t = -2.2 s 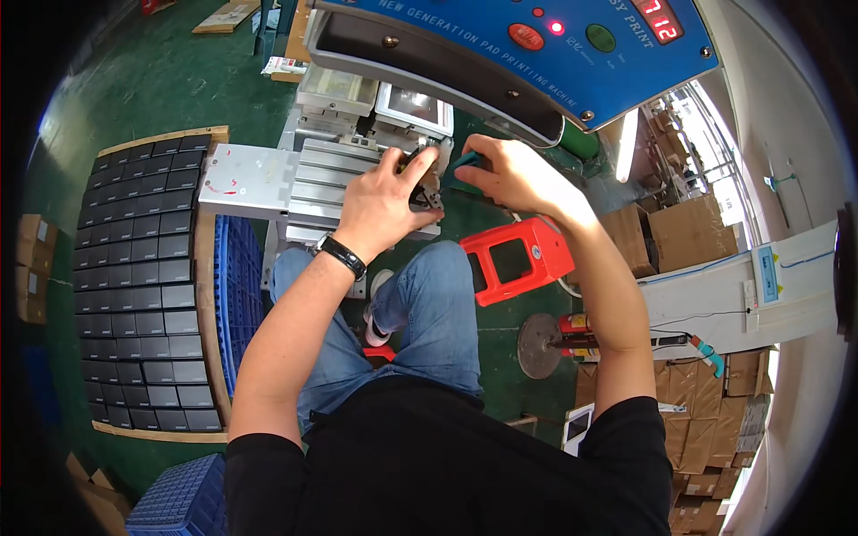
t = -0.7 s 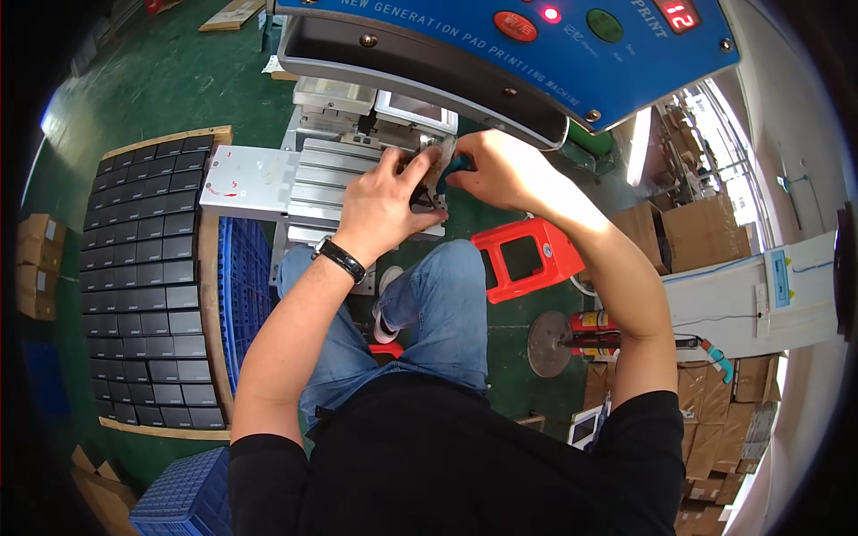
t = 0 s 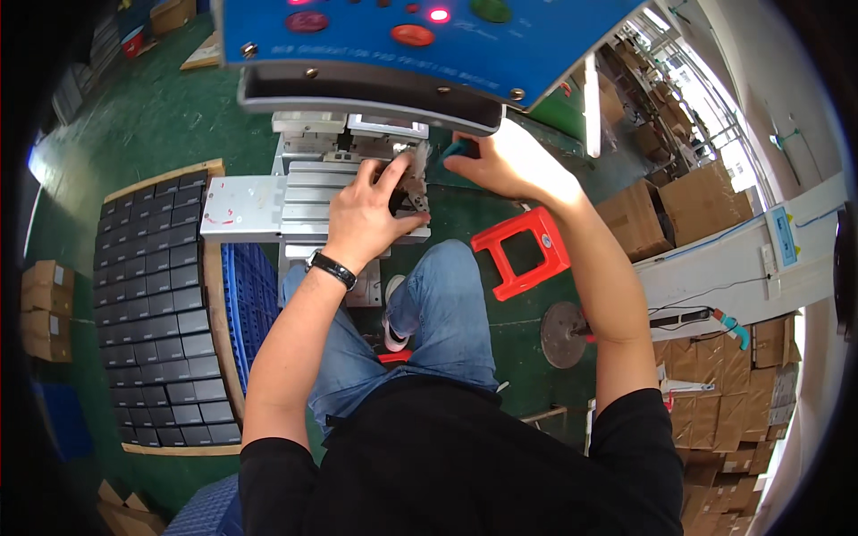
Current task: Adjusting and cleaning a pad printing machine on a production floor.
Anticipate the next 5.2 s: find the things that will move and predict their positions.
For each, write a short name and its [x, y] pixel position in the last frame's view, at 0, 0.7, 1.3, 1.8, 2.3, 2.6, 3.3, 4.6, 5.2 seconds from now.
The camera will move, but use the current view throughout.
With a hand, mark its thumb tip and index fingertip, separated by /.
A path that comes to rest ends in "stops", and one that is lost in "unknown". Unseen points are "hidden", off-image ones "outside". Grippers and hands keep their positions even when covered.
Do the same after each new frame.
teal T-handle hex key: [453, 150] [462, 334] [465, 314] [458, 322] [427, 343] [435, 327] [428, 342] [442, 331] [440, 324]
small metal clamp with bolt: hidden outside outside [375, 286] [385, 311] [393, 324] [392, 308] stops
left hand: [421, 220]/[409, 155] [398, 190]/[332, 102] outside [358, 299]/[354, 287] [377, 330]/[366, 318] [388, 346]/[392, 340] [390, 329]/[382, 319] [387, 322]/[375, 302] [379, 309]/[380, 294]
right hand: [452, 169]/[462, 155] [465, 345]/[468, 337] [473, 326]/[474, 316] [434, 336]/[432, 309] [391, 340]/[384, 291] [405, 336]/[392, 307] [402, 320]/[391, 291] [405, 319]/[399, 303] [402, 320]/[400, 302]

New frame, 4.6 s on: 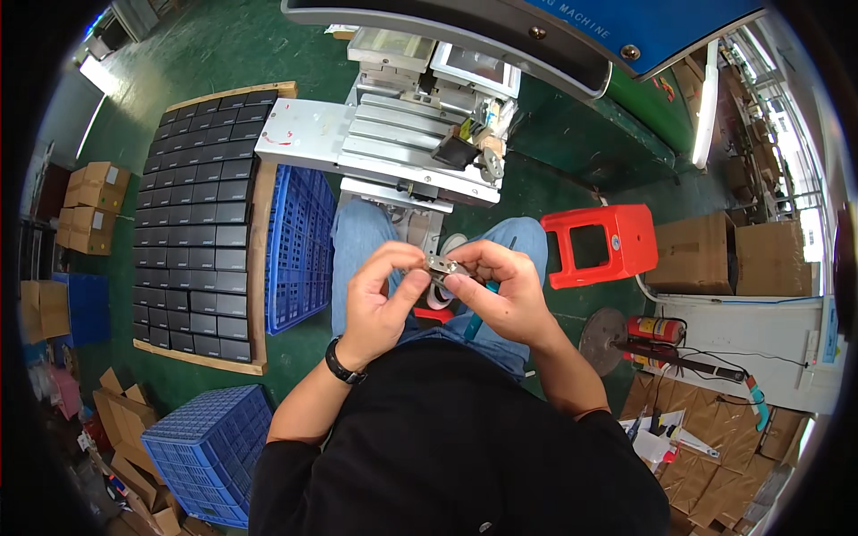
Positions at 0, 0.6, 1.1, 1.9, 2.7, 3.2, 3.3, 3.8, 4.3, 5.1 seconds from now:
teal T-handle hex key: [483, 308] [483, 299] [481, 291] [501, 298] [510, 315] stops
small metal clamp with bolt: [441, 267] [438, 265] [441, 258] [345, 100] [351, 101] [348, 101] [349, 100] [349, 102] [359, 103] [379, 108]
left hand: [428, 281]/[421, 257] [423, 266]/[428, 251] [424, 268]/[426, 234] [333, 102]/[331, 97] [350, 108]/[342, 103] [347, 107]/[341, 101] [348, 108]/[341, 102] [347, 109]/[340, 102] [358, 112]/[351, 104] [372, 113]/[378, 103]
right hand: [447, 284]/[446, 265] [444, 284]/[447, 264] [440, 276]/[446, 251] [476, 269]/[475, 243] [486, 289]/[487, 267] [484, 291]/[485, 269] stops

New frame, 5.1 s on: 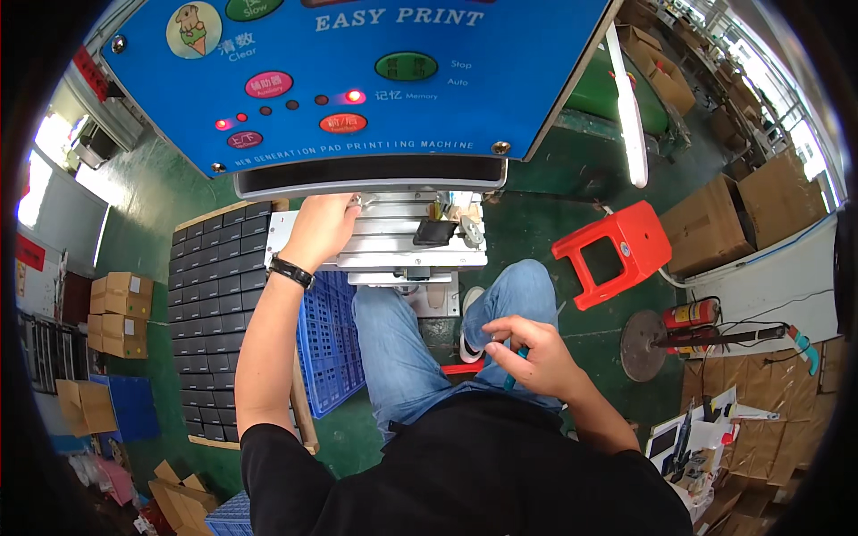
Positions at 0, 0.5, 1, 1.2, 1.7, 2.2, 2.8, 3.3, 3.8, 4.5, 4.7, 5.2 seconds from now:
teal T-handle hex key: [519, 359] [517, 357] [531, 294] [523, 276] [546, 263] [565, 232] [513, 244] [540, 293] [560, 311] [568, 325] [572, 322] [558, 333]
small metal clamp with bolt: [362, 201] [398, 203] [407, 203] [410, 203] [420, 202] [415, 197] [427, 193] [425, 193] [418, 202] [416, 206] [415, 208] [414, 200]
left hand: [357, 209]/[360, 197] [383, 209]/[381, 208] [408, 209]/[408, 201] [409, 206]/[414, 191] [399, 216]/[403, 200] [403, 227]/[409, 200] [414, 195]/[410, 185] [412, 194]/[411, 189] [407, 196]/[404, 189] [397, 198]/[407, 180] [399, 193]/[411, 173] [391, 198]/[404, 174]
right hand: [491, 350]/[489, 331] [489, 351]/[489, 330] [501, 286]/[504, 271] [499, 263]/[506, 251] [518, 258]/[529, 239] [584, 234]/[577, 192] [494, 245]/[471, 228] [521, 290]/[506, 271] [498, 434]/[460, 433] [481, 465]/[434, 504] [489, 468]/[442, 506] [485, 479]/[434, 507]

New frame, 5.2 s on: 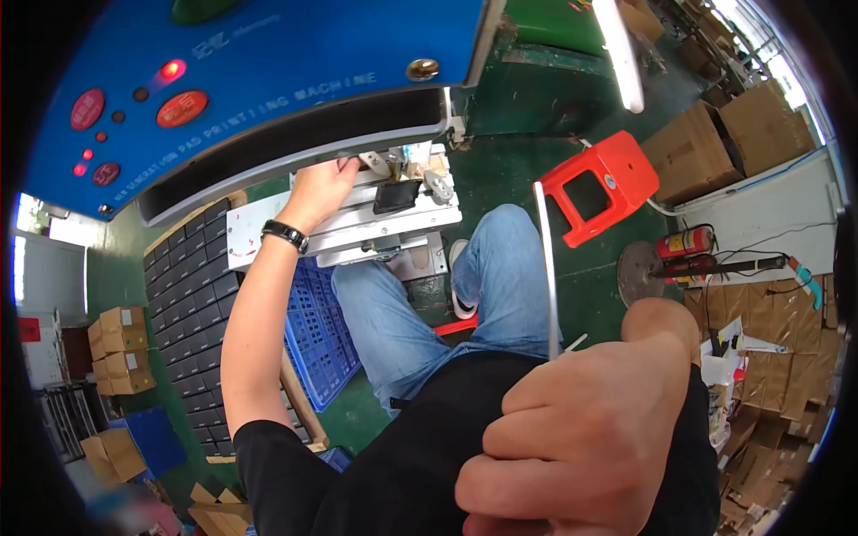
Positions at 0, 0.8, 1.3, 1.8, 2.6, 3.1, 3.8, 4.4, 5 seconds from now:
teal T-handle hex key: [552, 308] [559, 310] [550, 306] [559, 283] [532, 322] [527, 326] [526, 325] [518, 328] [565, 222]
left hand: [348, 166]/[358, 138] [349, 167]/[362, 140] [349, 162]/[360, 142] [365, 182]/[379, 160] [364, 179]/[370, 163] [359, 164]/[358, 147] [363, 167]/[360, 165] [373, 164]/[376, 153] [360, 200]/[354, 174]
right hand: [486, 490]/outside [497, 503]/outside [488, 507]/[429, 524] [510, 392]/[479, 373] [495, 333]/[480, 309] [491, 332]/[476, 312] [494, 332]/[482, 313] [491, 329]/[475, 312] [577, 242]/[590, 214]

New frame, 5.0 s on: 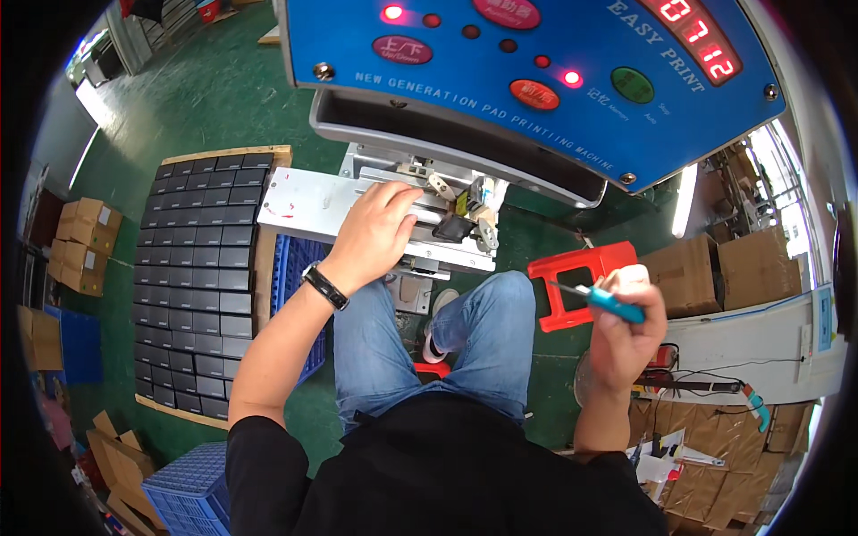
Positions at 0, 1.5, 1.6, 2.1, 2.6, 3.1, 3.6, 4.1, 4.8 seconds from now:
teal T-handle hex key: [597, 297] [507, 191] [508, 190] [511, 237] [493, 155] [488, 154] [478, 166] [471, 169] [467, 167]
left hand: [412, 217]/[418, 192] [437, 203]/[442, 173] [438, 202]/[442, 174] [447, 194]/[445, 172] [449, 192]/[442, 167] [448, 198]/[441, 171] [447, 200]/[447, 173] stops
right hand: [600, 315]/[617, 296] [589, 176]/[575, 165] [591, 175]/[578, 165] [558, 193]/[540, 178] [544, 124]/[526, 109] [519, 134]/[511, 134] [529, 149]/[520, 148] [546, 147]/[521, 143] [537, 145]/[513, 139]

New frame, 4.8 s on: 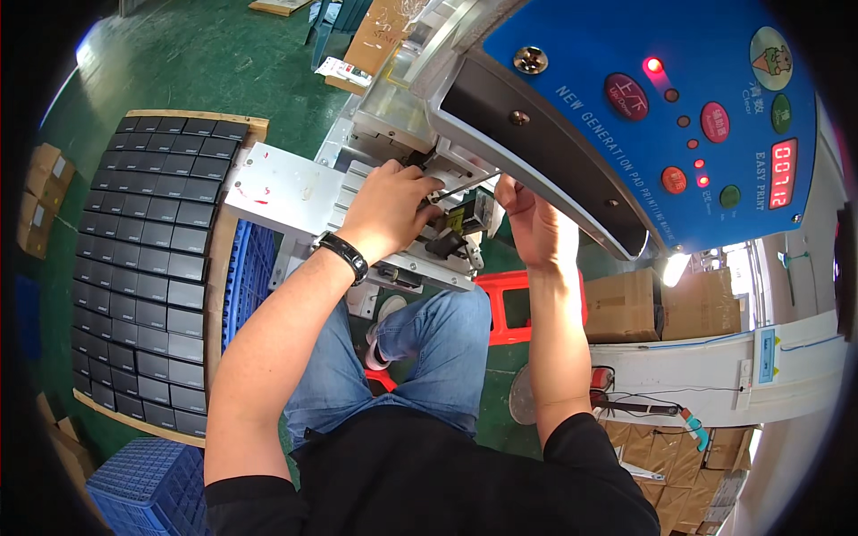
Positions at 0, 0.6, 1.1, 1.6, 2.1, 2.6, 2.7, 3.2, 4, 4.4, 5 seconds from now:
teal T-handle hex key: [472, 184] [473, 186] [467, 185] [471, 183] [476, 183] [462, 188] [462, 187] [456, 189] hidden hidden [444, 180]
small metal clamp with bolt: [434, 197] [432, 199] [429, 198] [430, 196] [431, 195] [428, 194] [428, 193] [427, 194] hidden hidden [418, 190]
left hand: [434, 210]/[437, 188] [432, 210]/[439, 187] [432, 211]/[438, 188] [426, 211]/[432, 188] [429, 211]/[435, 187] [429, 208]/[432, 174] [428, 209]/[429, 175] [427, 210]/[428, 180] [400, 204]/[402, 180] [398, 191]/[402, 169] [421, 207]/[420, 181]
right hand: [552, 177]/[522, 164] [557, 181]/[508, 175] [555, 184]/[523, 171] [550, 174]/[536, 184] [536, 179]/[567, 157] [529, 169]/[530, 167] [523, 170]/[528, 165] [544, 183]/[526, 158] [458, 146]/[446, 126] [457, 137]/[459, 121] [459, 161]/[460, 149]

